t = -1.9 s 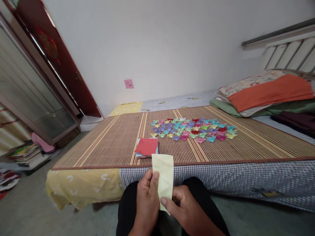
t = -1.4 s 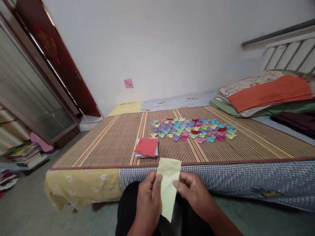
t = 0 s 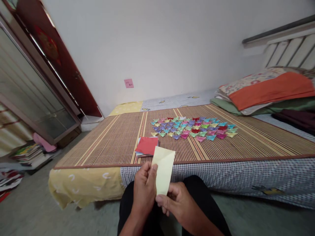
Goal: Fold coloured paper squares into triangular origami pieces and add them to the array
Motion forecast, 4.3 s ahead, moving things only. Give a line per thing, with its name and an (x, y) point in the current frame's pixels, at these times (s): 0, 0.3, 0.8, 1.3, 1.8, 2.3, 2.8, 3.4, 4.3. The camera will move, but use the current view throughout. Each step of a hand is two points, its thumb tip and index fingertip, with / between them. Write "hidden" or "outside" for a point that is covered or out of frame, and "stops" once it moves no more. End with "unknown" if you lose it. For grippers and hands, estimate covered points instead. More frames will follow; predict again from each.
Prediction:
pale yellow origami paper: (163, 171) (165, 172) (167, 175) (160, 160) (163, 124) (156, 130) (157, 129) (147, 127) (151, 126)
left hand: (156, 164)/(156, 174) (157, 166)/(156, 176) (159, 168)/(158, 180) (159, 151)/(154, 159) (153, 127)/(153, 127) (156, 128)/(157, 136) (155, 129)/(157, 134) (148, 127)/(148, 133) (153, 127)/(156, 130)
right hand: (153, 198)/(157, 208) (157, 193)/(162, 209) (164, 179)/(170, 191) (164, 147)/(165, 147) (169, 121)/(170, 124) (159, 126)/(160, 129) (161, 125)/(162, 130) (159, 133)/(152, 130) (158, 127)/(160, 131)

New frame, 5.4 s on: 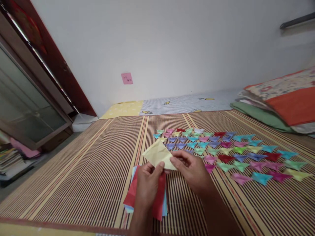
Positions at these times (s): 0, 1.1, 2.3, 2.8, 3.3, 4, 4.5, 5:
pale yellow origami paper: (159, 155) (160, 153) (155, 152) (166, 157) (167, 157) (165, 156) (165, 154) (168, 163)
left hand: (166, 160)/(168, 166) (164, 160)/(165, 158) (159, 158)/(161, 166) (169, 163)/(169, 170) (167, 162)/(165, 168) (165, 160)/(166, 169) (164, 161)/(160, 162) (155, 166)/(164, 158)
right hand: (172, 156)/(171, 158) (165, 162)/(167, 164) (169, 165)/(173, 172) (170, 160)/(174, 164) (169, 160)/(173, 166) (174, 155)/(174, 165) (170, 161)/(173, 167) (176, 165)/(167, 160)

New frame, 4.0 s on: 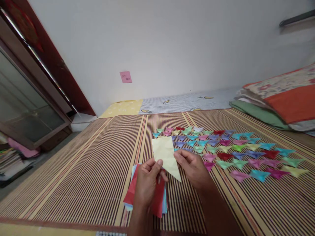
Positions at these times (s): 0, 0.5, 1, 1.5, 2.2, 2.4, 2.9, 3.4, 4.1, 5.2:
pale yellow origami paper: (165, 154) (165, 153) (167, 161) (160, 158) (163, 161) (163, 162) (163, 158) (164, 158) (166, 159) (169, 164)
left hand: (165, 158)/(166, 168) (164, 159)/(160, 160) (155, 165)/(163, 156) (154, 158)/(143, 145) (162, 160)/(163, 154) (162, 159)/(163, 154) (167, 161)/(168, 159) (172, 163)/(172, 160) (174, 165)/(173, 163) (175, 168)/(175, 170)
right hand: (174, 153)/(174, 163) (170, 159)/(173, 165) (176, 163)/(167, 158) (173, 165)/(164, 167) (175, 169)/(166, 170) (174, 169)/(164, 169) (171, 161)/(172, 169) (172, 159)/(173, 165) (175, 157)/(176, 163) (170, 160)/(169, 158)

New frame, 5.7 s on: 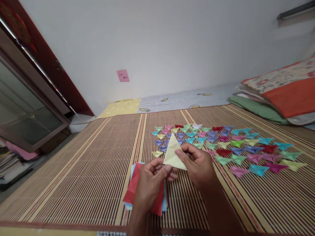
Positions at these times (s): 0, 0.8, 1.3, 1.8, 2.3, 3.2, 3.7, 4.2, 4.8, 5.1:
pale yellow origami paper: (173, 154) (160, 156) (160, 155) (161, 157) (166, 157) (169, 158) (160, 155) (168, 164) (164, 178) (167, 162)
left hand: (175, 164)/(172, 166) (165, 159)/(166, 162) (165, 157)/(166, 161) (167, 158)/(167, 162) (173, 164)/(175, 171) (174, 163)/(177, 172) (168, 160)/(169, 167) (173, 171)/(177, 180) (154, 160)/(153, 166) (166, 165)/(164, 166)
right hand: (175, 150)/(177, 156) (165, 160)/(168, 161) (168, 156)/(173, 162) (173, 152)/(171, 151) (168, 154)/(169, 158) (165, 156)/(167, 162) (177, 147)/(180, 154) (172, 165)/(170, 166) (165, 174)/(170, 180) (168, 160)/(172, 167)

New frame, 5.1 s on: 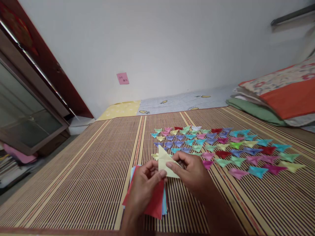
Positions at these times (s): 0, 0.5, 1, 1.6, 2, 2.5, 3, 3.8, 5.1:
pale yellow origami paper: (166, 164) (164, 168) (167, 166) (163, 169) (159, 170) (154, 170) (156, 172) (153, 170) (158, 165)
left hand: (166, 167)/(164, 168) (160, 161)/(161, 167) (161, 160)/(162, 167) (164, 162)/(159, 150) (160, 165)/(159, 153) (157, 165)/(152, 153) (160, 166)/(156, 161) (144, 169)/(148, 157) (152, 159)/(153, 164)
right hand: (167, 162)/(172, 169) (169, 157)/(168, 165) (165, 163)/(167, 168) (168, 160)/(163, 164) (168, 161)/(160, 164) (166, 164)/(159, 165) (169, 162)/(160, 163) (168, 161)/(159, 162) (161, 159)/(161, 161)

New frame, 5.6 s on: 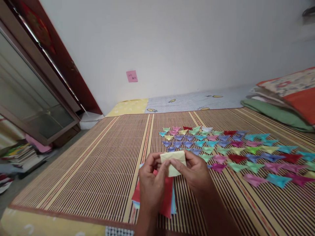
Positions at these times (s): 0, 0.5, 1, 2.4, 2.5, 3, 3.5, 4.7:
pale yellow origami paper: (173, 163) (173, 165) (174, 167) (174, 178) (175, 181) (177, 174) (168, 173) (157, 162)
left hand: (169, 159)/(167, 161) (166, 158)/(167, 161) (168, 160)/(171, 167) (176, 173)/(176, 178) (177, 175)/(178, 180) (174, 169)/(174, 178) (171, 166)/(171, 168) (155, 157)/(154, 148)
right hand: (170, 159)/(170, 158) (172, 158)/(171, 160) (174, 158)/(173, 159) (173, 162)/(173, 168) (173, 161)/(174, 169) (178, 155)/(178, 164) (171, 159)/(173, 168) (164, 167)/(161, 161)

